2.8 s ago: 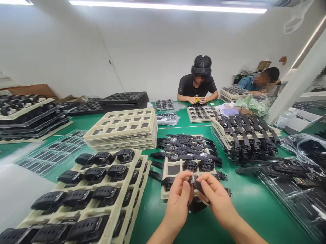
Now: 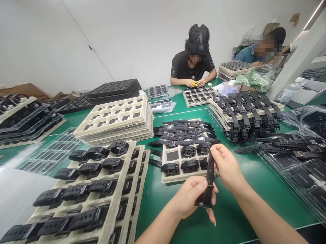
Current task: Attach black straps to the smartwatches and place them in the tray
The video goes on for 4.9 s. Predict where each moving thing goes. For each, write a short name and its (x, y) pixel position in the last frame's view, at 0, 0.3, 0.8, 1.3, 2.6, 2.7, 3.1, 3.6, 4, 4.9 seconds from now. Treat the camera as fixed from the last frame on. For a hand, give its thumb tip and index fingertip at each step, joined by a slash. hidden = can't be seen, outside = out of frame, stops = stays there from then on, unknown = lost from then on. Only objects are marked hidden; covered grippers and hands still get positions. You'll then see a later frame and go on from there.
black smartwatch with strap: (206, 193) (197, 173) (200, 168) (185, 169) (201, 170) (201, 170) (200, 174) (203, 175) (204, 178) (201, 179)
left hand: (208, 180)/(217, 196) (202, 174)/(204, 173) (195, 178)/(202, 171) (185, 166)/(188, 164) (199, 173)/(197, 160) (199, 172)/(198, 163) (203, 175)/(202, 165) (203, 177)/(202, 168) (205, 179)/(204, 170) (202, 181)/(200, 167)
right hand: (210, 146)/(211, 154) (201, 162)/(202, 159) (204, 158)/(200, 166) (192, 177)/(184, 162) (203, 164)/(199, 163) (202, 165)/(199, 164) (201, 167)/(198, 167) (209, 165)/(205, 151) (211, 169)/(202, 168) (205, 169)/(200, 171)

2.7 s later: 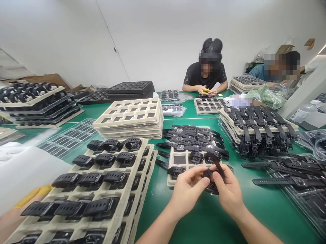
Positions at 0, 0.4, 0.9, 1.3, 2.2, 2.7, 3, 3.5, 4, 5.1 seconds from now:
black smartwatch with strap: (211, 178) (211, 181) (214, 182) (215, 185) (210, 185) (211, 183) (212, 181) (207, 180) (211, 179) (207, 183)
left hand: (211, 179)/(208, 170) (214, 182)/(213, 172) (214, 184)/(212, 176) (216, 187)/(214, 178) (212, 188)/(210, 174) (210, 184)/(208, 172) (210, 182)/(208, 172) (208, 182)/(207, 172) (207, 178)/(206, 170) (207, 181)/(211, 172)
right hand: (213, 173)/(210, 171) (212, 175)/(208, 173) (220, 174)/(217, 158) (223, 178)/(214, 175) (217, 177)/(211, 178) (217, 175)/(212, 176) (218, 173)/(211, 167) (212, 174)/(207, 174) (212, 175)/(210, 170) (209, 178)/(205, 170)

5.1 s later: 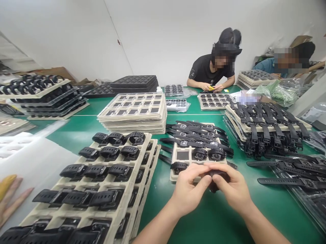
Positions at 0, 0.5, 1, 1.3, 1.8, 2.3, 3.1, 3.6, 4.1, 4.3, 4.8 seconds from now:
black smartwatch with strap: (213, 182) (217, 182) (221, 184) (220, 180) (181, 154) stops
black smartwatch with strap: (214, 144) (214, 144) (214, 144) (214, 144) (214, 144) (215, 144) (232, 181) (193, 181) (208, 178) (206, 177) (216, 178)
left hand: (211, 178)/(216, 170) (207, 179)/(215, 175) (209, 184)/(213, 185) (206, 183)/(209, 189) (216, 201)/(212, 213) (216, 198)/(211, 211) (188, 174)/(201, 164) (190, 162)/(192, 163) (208, 177)/(207, 178) (213, 184)/(210, 173) (212, 182)/(214, 178)
right hand: (213, 175)/(209, 167) (207, 175)/(208, 170) (211, 175)/(214, 165) (214, 169)/(216, 163) (177, 156)/(174, 156) (211, 142)/(215, 145) (236, 154)/(236, 159) unknown

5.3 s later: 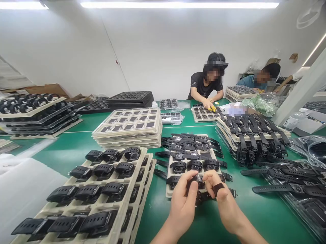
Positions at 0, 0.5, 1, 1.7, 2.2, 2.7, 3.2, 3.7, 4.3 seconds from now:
black smartwatch with strap: (200, 182) (200, 191) (203, 194) (213, 211) (213, 213) (214, 213) (205, 182) (207, 183) (195, 190)
left hand: (196, 183)/(198, 175) (199, 190)/(201, 181) (212, 197)/(212, 186) (214, 194)/(221, 210) (214, 195)/(222, 214) (216, 195)/(222, 209) (205, 189)/(206, 180) (203, 193)/(210, 186) (188, 179)/(188, 183)

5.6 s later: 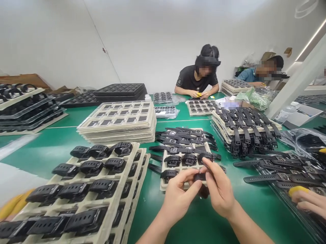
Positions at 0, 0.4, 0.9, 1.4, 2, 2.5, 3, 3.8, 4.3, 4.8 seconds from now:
black smartwatch with strap: (202, 182) (206, 186) (203, 186) (199, 183) (198, 182) (199, 181) (198, 180) (197, 181) (195, 181) (199, 180)
left hand: (200, 181)/(199, 172) (200, 184)/(201, 176) (199, 182)/(200, 175) (198, 179)/(194, 174) (195, 177)/(193, 172) (193, 176)/(194, 173) (194, 176)/(193, 170) (195, 177)/(193, 171) (195, 177)/(194, 170) (198, 179)/(196, 172)
right hand: (208, 176)/(201, 162) (214, 176)/(207, 177) (210, 178)/(202, 180) (205, 176)/(197, 175) (203, 176)/(199, 176) (204, 176)/(199, 175) (204, 176)/(199, 174) (203, 176)/(199, 175) (201, 177)/(197, 175) (201, 176)/(195, 168)

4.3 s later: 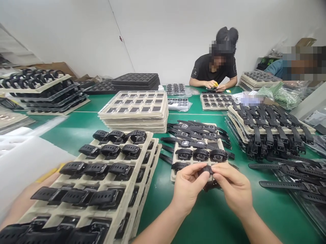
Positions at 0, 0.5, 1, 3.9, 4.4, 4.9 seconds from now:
black smartwatch with strap: (210, 178) (213, 177) (221, 190) hidden hidden (202, 145)
left hand: (211, 173)/(208, 166) (213, 175)/(210, 168) (213, 179)/(218, 179) unknown
right hand: (215, 173)/(212, 171) (215, 173)/(210, 165) (213, 176)/(209, 176) unknown

